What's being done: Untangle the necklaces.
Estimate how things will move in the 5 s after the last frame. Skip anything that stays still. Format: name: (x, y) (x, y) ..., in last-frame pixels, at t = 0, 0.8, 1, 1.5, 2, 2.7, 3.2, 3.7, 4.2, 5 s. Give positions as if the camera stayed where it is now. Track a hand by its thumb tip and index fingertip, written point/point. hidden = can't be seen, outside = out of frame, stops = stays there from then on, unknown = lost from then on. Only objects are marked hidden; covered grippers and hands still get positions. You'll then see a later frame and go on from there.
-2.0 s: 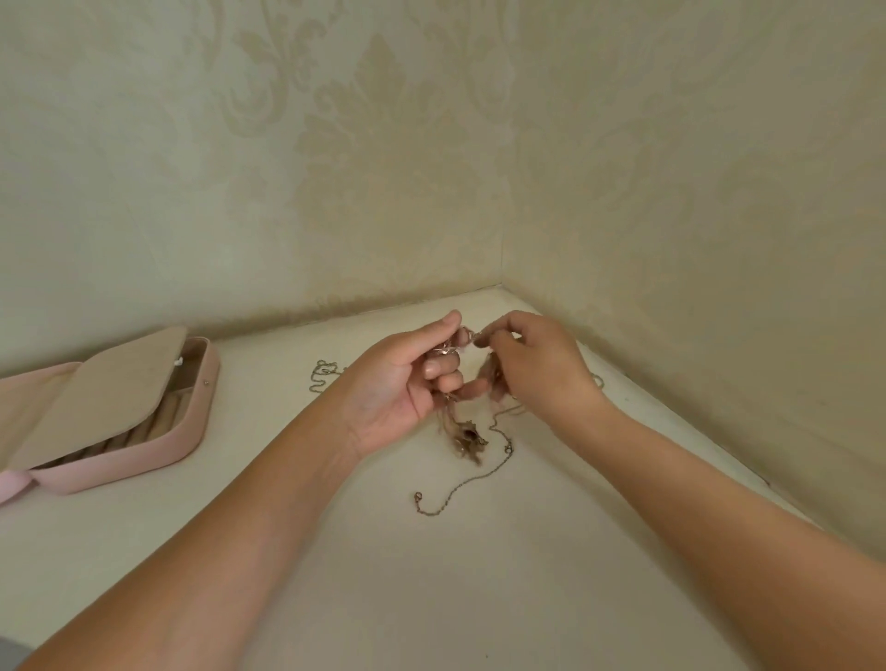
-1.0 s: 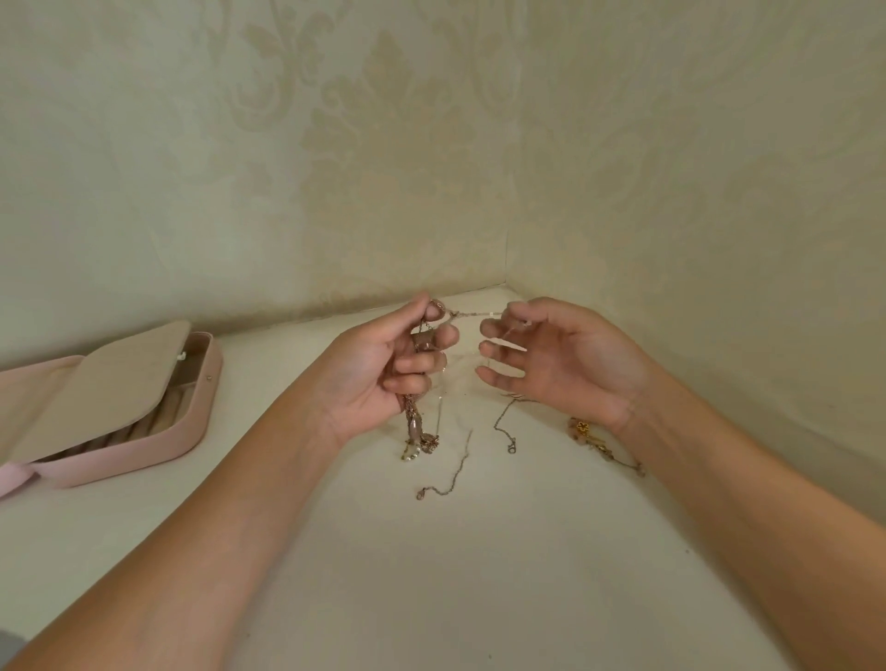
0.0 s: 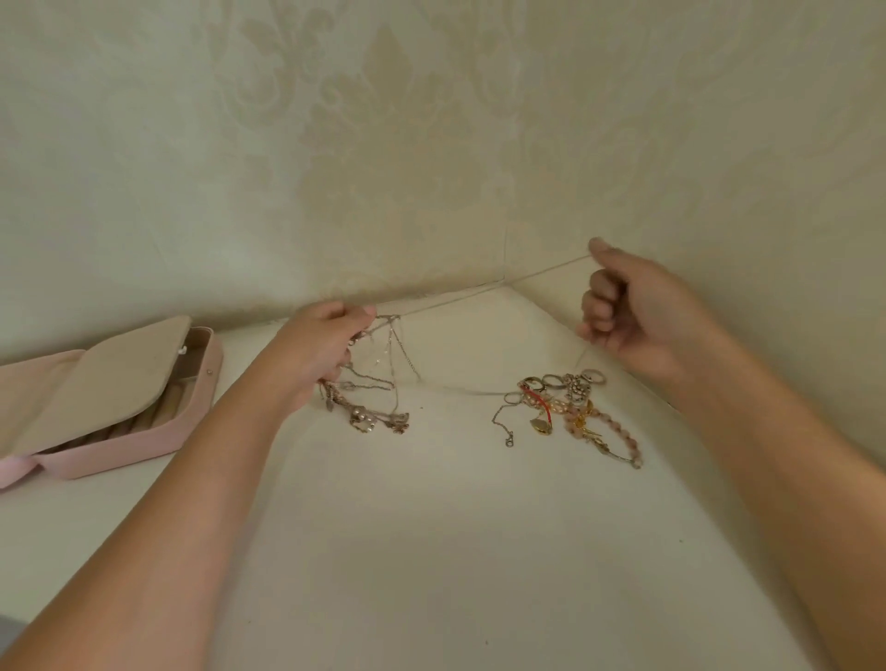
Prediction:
tangled bunch of necklaces: (365, 380) (304, 366) (330, 371) (366, 379) (372, 379) (390, 385) (401, 390) (408, 386) (414, 381) (416, 379)
left hand: (372, 309)/(369, 329) (319, 278)/(316, 300) (354, 285)/(355, 307) (408, 309)/(410, 325) (423, 319)/(387, 328) (397, 267)/(436, 299) (417, 286)/(404, 320) (449, 325)/(452, 312) (457, 345)/(463, 307) (442, 353)/(478, 279)
right hand: (583, 244)/(610, 283) (575, 360)/(600, 351) (567, 349)/(536, 337) (411, 335)/(403, 335) (445, 326)/(436, 335) (434, 321)/(424, 335) (445, 323)/(439, 314) (444, 343)/(441, 344) (468, 323)/(466, 332) (456, 313)/(448, 331)

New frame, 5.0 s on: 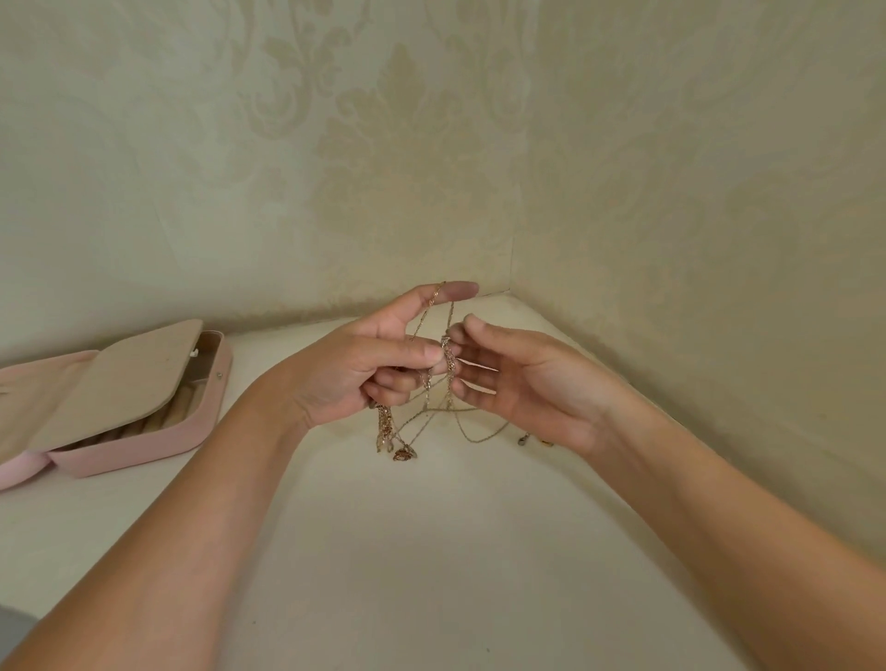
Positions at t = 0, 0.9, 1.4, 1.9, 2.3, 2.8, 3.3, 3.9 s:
tangled bunch of necklaces: (422, 387) (420, 389) (433, 416) (434, 405) (411, 377) (399, 390) (401, 390) (414, 392)
left hand: (448, 363)/(485, 291) (436, 358)/(481, 284) (465, 345)/(509, 340) (461, 333)/(497, 314) (451, 351)/(467, 276) (439, 330)/(476, 289) (432, 325)/(457, 292) (455, 362)/(468, 287)
right hand: (463, 323)/(455, 341) (459, 340)/(456, 341) (462, 377)/(444, 373) (479, 311)/(429, 369) (468, 312)/(470, 353) (439, 367)/(433, 340) (438, 380)/(433, 368) (445, 377)/(449, 372)

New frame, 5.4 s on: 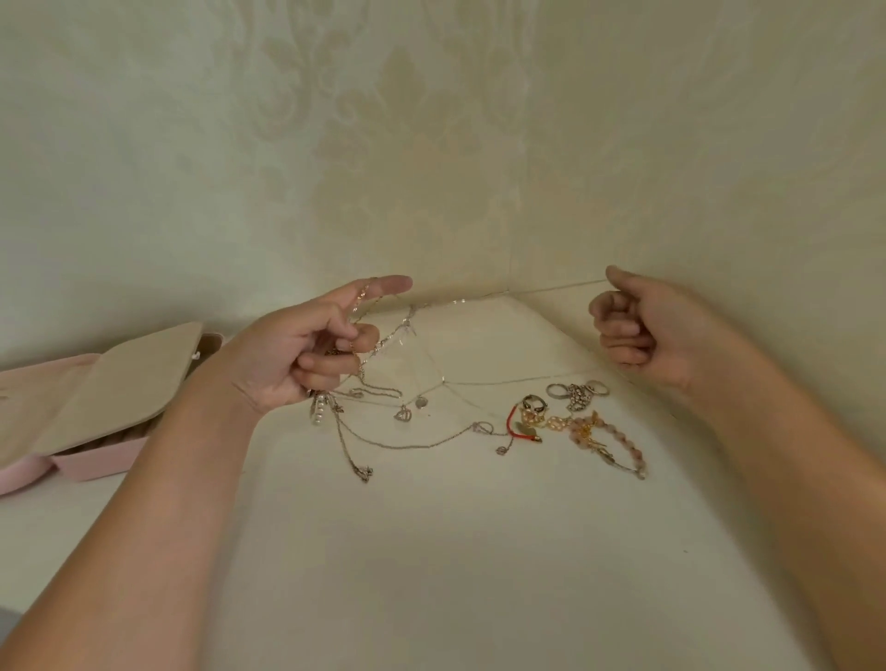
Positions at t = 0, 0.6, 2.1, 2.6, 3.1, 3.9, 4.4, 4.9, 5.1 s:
tangled bunch of necklaces: (363, 387) (307, 369) (366, 363) (363, 374) (345, 376) (334, 380) (367, 385) (366, 379) (364, 378)
left hand: (354, 339)/(413, 293) (326, 317)/(329, 280) (400, 346)/(418, 253) (399, 338)/(422, 255) (389, 318)/(386, 253) (389, 338)/(369, 245) (424, 351)/(414, 242) (418, 352)/(400, 248) (417, 349)/(397, 250)
right hand: (602, 267)/(596, 311) (569, 290)/(611, 319) (424, 289)/(427, 292) (442, 276)/(461, 274) (480, 245)/(500, 253) (503, 293)/(514, 299) (399, 341)/(398, 346) (415, 316)/(413, 321) (413, 318)/(411, 324)

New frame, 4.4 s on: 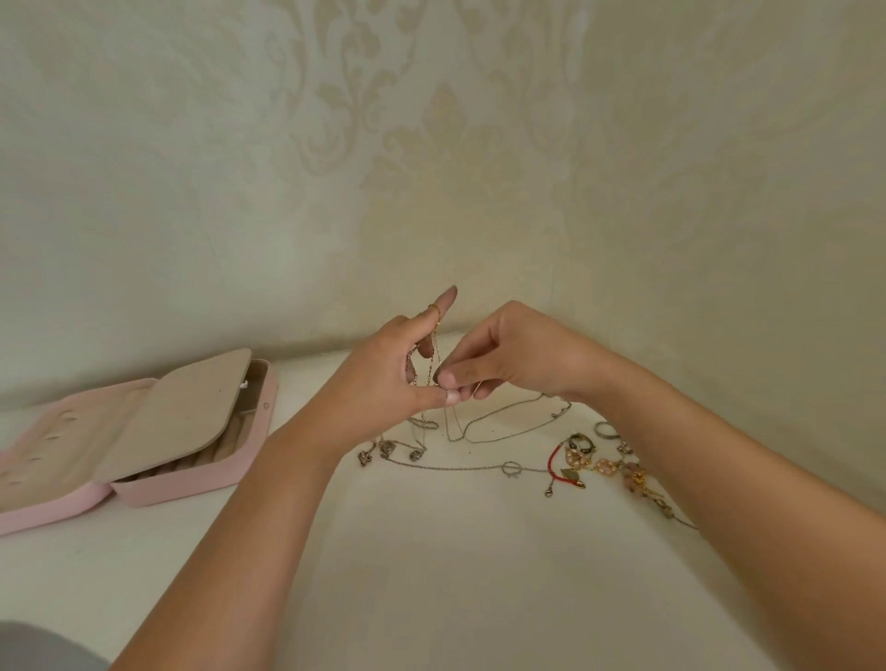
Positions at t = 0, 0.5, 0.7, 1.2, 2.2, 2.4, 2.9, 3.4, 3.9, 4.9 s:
tangled bunch of necklaces: (408, 422) (407, 414) (405, 413) (409, 418) (374, 426) (361, 419) (335, 396) (401, 409) (409, 415) (419, 420)
left hand: (466, 387)/(458, 277) (459, 387)/(443, 281) (459, 384)/(439, 283) (472, 402)/(449, 290) (396, 414)/(401, 318) (380, 410)/(349, 316) (359, 373)/(301, 293) (446, 393)/(410, 288) (455, 399)/(419, 291) (464, 406)/(422, 296)
right hand: (441, 378)/(440, 382) (457, 351)/(455, 356) (455, 352)/(454, 360) (500, 303)/(503, 307) (592, 218)/(573, 211) (560, 242)/(555, 205) (576, 332)/(556, 328) (445, 397)/(428, 385) (436, 391)/(437, 391) (462, 395)/(457, 389)

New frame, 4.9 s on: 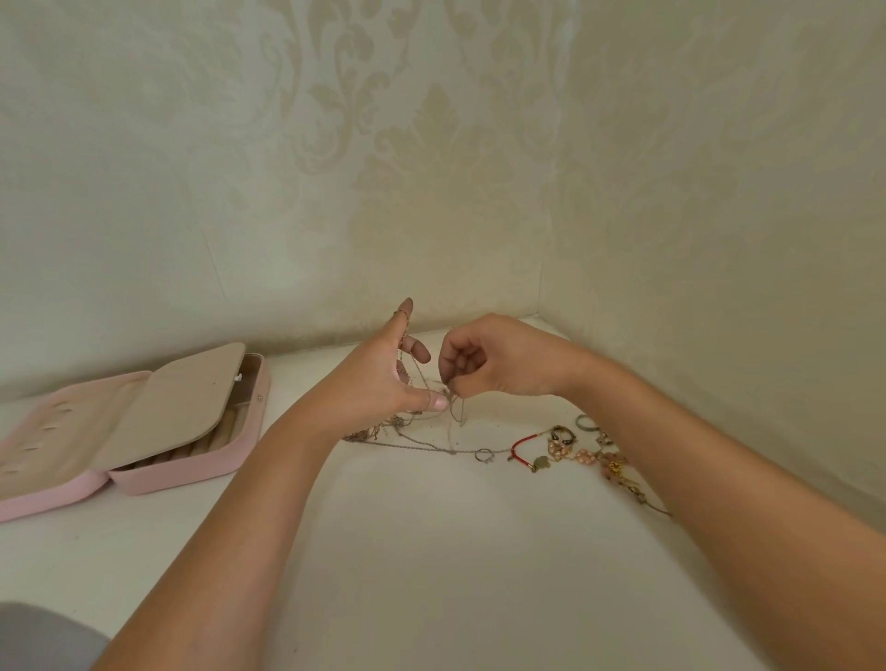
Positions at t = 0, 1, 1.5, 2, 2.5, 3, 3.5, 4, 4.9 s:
tangled bunch of necklaces: (408, 412) (388, 402) (383, 402) (372, 391) (357, 404) (362, 396) (404, 391) (390, 385) (383, 364)
thin silver chain necklace: hidden (545, 379) (535, 383) (562, 367) (560, 392) (557, 399) stops
left hand: (452, 399)/(412, 293) (439, 383)/(407, 291) (449, 375)/(411, 285) (429, 370)/(396, 264) (402, 375)/(354, 272) (423, 371)/(384, 265) (468, 403)/(427, 280) (413, 339)/(397, 313) (349, 307)/(359, 313)
right hand: (450, 388)/(445, 383) (498, 347)/(500, 363) (503, 309)/(528, 310) (552, 293)/(550, 312) (587, 332)/(579, 329) (430, 362)/(425, 374) (491, 342)/(498, 350) (471, 292)/(474, 300) (522, 257)/(554, 281)

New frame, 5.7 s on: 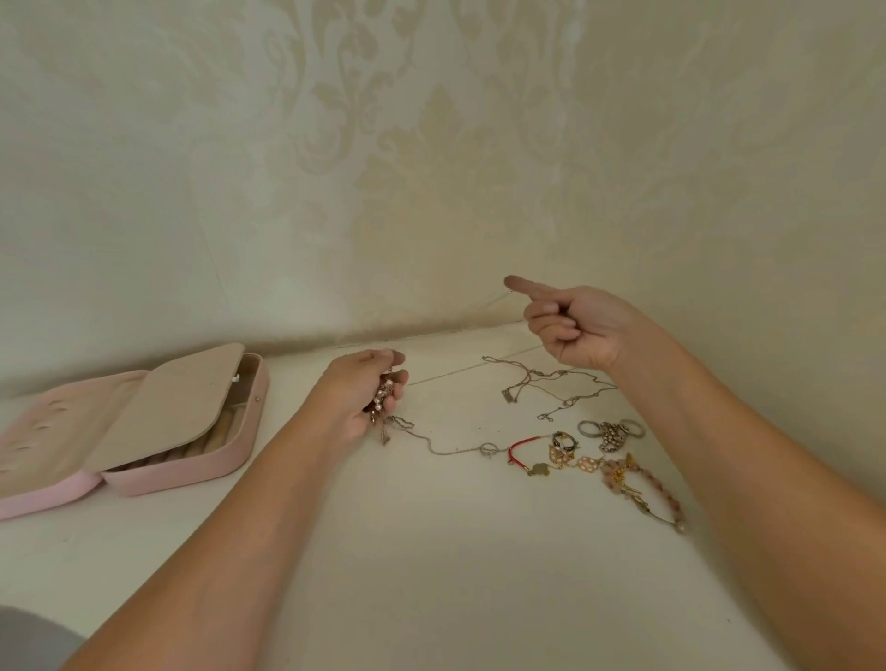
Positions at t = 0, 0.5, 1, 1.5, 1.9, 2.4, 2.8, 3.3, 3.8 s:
tangled bunch of necklaces: (383, 401) (409, 434) (416, 422) (462, 382) (457, 379) (462, 362) (466, 353) (540, 366) (563, 365)
pearl bead chain: hidden hidden hidden hidden hidden hidden (435, 320) (364, 356) (404, 375)
left hand: (389, 357)/(402, 363) (414, 379)/(435, 383) (404, 365)/(414, 371) (399, 367)/(402, 377) (452, 362)/(449, 357) (447, 330)/(451, 342) (418, 309)/(417, 324) (351, 291)/(360, 311) (403, 317)/(411, 336)
right hand: (527, 308)/(503, 287) (423, 405)/(431, 396) (418, 403)/(412, 394) (450, 362)/(444, 362) (445, 345)/(449, 355) (458, 333)/(451, 342) (470, 318)/(467, 326) (543, 289)/(534, 309) (546, 302)/(536, 313)

